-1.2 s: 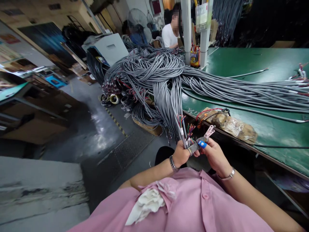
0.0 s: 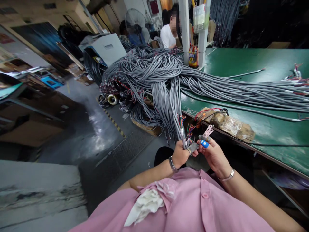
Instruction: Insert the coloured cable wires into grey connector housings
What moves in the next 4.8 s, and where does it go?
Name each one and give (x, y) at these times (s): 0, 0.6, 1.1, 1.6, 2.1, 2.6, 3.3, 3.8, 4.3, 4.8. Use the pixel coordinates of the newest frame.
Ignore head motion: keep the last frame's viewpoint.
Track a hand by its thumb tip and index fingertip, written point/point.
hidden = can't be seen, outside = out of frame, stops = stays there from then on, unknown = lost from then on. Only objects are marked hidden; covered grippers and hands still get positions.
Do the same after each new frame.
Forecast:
bunch of grey cables with coloured wire ends: (184, 140) (181, 137) (190, 130) (191, 131) (186, 135) (189, 135) (184, 136) (187, 136) (186, 143) (192, 142)
left hand: (199, 144)/(197, 152) (197, 144)/(197, 149) (206, 141)/(203, 145) (206, 143)/(202, 148) (203, 141)/(203, 149) (205, 141)/(203, 149) (202, 139)/(202, 149) (203, 140)/(202, 149) (201, 146)/(200, 152) (204, 151)/(200, 154)
right hand: (202, 143)/(202, 140) (215, 135)/(209, 138) (217, 130)/(206, 135) (220, 128)/(207, 132) (216, 129)/(207, 131) (214, 129)/(204, 132) (216, 128)/(209, 131) (214, 128)/(208, 130) (210, 139)/(204, 144) (204, 144)/(201, 146)

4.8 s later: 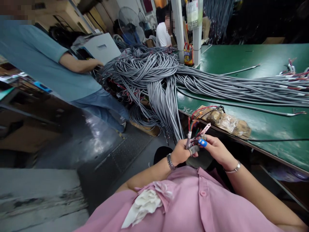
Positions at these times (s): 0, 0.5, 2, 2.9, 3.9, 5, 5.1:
bunch of grey cables with coloured wire ends: (189, 140) (184, 139) (188, 131) (184, 134) (182, 135) (178, 138) (177, 138)
left hand: (201, 149)/(198, 153) (199, 148)/(198, 153) (203, 139)/(200, 148) (201, 138)/(201, 146) (198, 137)/(199, 146) (194, 140)/(196, 149) (194, 140)/(197, 148)
right hand: (200, 143)/(198, 145) (197, 143)/(198, 145) (212, 123)/(202, 128) (211, 127)/(203, 130) (212, 128)/(206, 132) stops

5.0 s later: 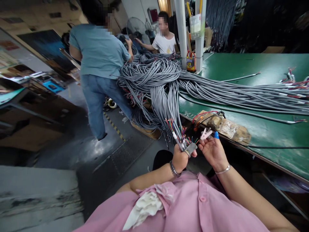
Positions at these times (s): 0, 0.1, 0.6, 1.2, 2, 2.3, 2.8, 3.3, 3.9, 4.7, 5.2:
bunch of grey cables with coloured wire ends: (178, 142) (178, 142) (171, 138) (172, 139) (175, 142) (181, 145) (161, 150) (155, 142) (182, 149) (182, 145) (177, 144)
single grey cable with coloured wire ends: hidden hidden hidden hidden hidden (182, 141) (195, 157) (188, 154) hidden hidden hidden
left hand: (194, 143)/(196, 153) (194, 144)/(197, 153) (185, 142)/(189, 144) (185, 145)/(188, 145) (187, 152)/(188, 148) (193, 159)/(193, 152) (178, 157)/(184, 151) (171, 144)/(176, 145) (198, 152)/(198, 148) (195, 152)/(191, 158) (191, 148)/(190, 152)
right hand: (216, 132)/(207, 135) (214, 134)/(207, 136) (213, 138)/(211, 140) (192, 157)/(192, 155) (196, 155)/(192, 146) (186, 155)/(185, 148) (202, 159)/(198, 153) (198, 157)/(196, 153) (193, 156)/(193, 155) (195, 147)/(194, 146) (195, 148)/(196, 149)

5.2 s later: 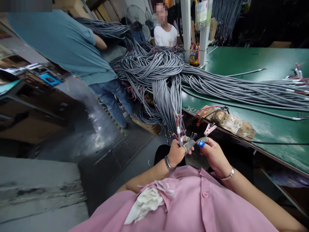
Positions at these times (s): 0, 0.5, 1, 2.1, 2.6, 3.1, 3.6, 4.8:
bunch of grey cables with coloured wire ends: (180, 139) (181, 137) (183, 137) (186, 138) (181, 137) (178, 136) (183, 132) (185, 129)
left hand: (195, 142)/(193, 147) (196, 144)/(193, 146) (197, 145)/(194, 149) (197, 146)/(194, 150) (195, 143)/(193, 147) (193, 140)/(192, 143) (201, 140)/(199, 144) (202, 142)/(198, 146)
right hand: (198, 142)/(199, 144) (197, 141)/(195, 139) (198, 141)/(198, 143) (195, 140)/(196, 142) (197, 141)/(197, 141) (196, 146)/(197, 148) (217, 128)/(206, 132) (214, 126)/(207, 129)

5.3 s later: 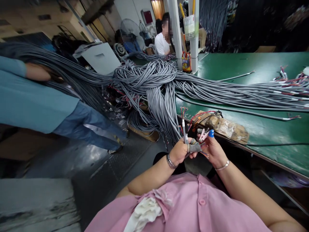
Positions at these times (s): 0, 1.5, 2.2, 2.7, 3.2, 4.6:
bunch of grey cables with coloured wire ends: (185, 135) (183, 141) (182, 148) (185, 150) (181, 145) (181, 137)
left hand: (201, 146)/(196, 151) (198, 145)/(196, 152) (199, 152)/(196, 153) (199, 155)/(194, 158) (196, 150)/(194, 156) (199, 143)/(196, 149)
right hand: (210, 130)/(199, 134) (209, 129)/(203, 132) (209, 140)/(200, 146) (197, 148)/(198, 150) (203, 144)/(199, 145) (209, 131)/(197, 136)

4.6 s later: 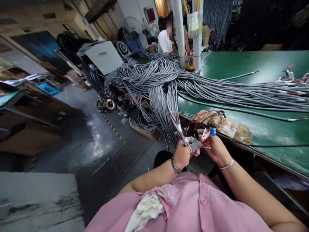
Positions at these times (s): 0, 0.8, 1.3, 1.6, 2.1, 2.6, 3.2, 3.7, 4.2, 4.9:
bunch of grey cables with coloured wire ends: (183, 136) (185, 146) (181, 145) (183, 143) (188, 143) (182, 146) (187, 141) (183, 145) (191, 147) (184, 144)
left hand: (201, 143)/(197, 148) (201, 152)/(197, 157) (198, 151)/(195, 158) (201, 148)/(197, 152) (204, 147)/(200, 151) (200, 150)/(195, 154) (204, 146)/(200, 150) (200, 150)/(196, 154) (202, 158)/(198, 162) (199, 155)/(197, 160)
right hand: (212, 130)/(199, 136) (205, 150)/(204, 152) (202, 143)/(205, 146) (213, 131)/(202, 137) (215, 130)/(202, 133) (207, 139)/(202, 141) (213, 130)/(200, 135) (211, 136)/(204, 140) (197, 150)/(196, 150) (198, 148)/(199, 150)

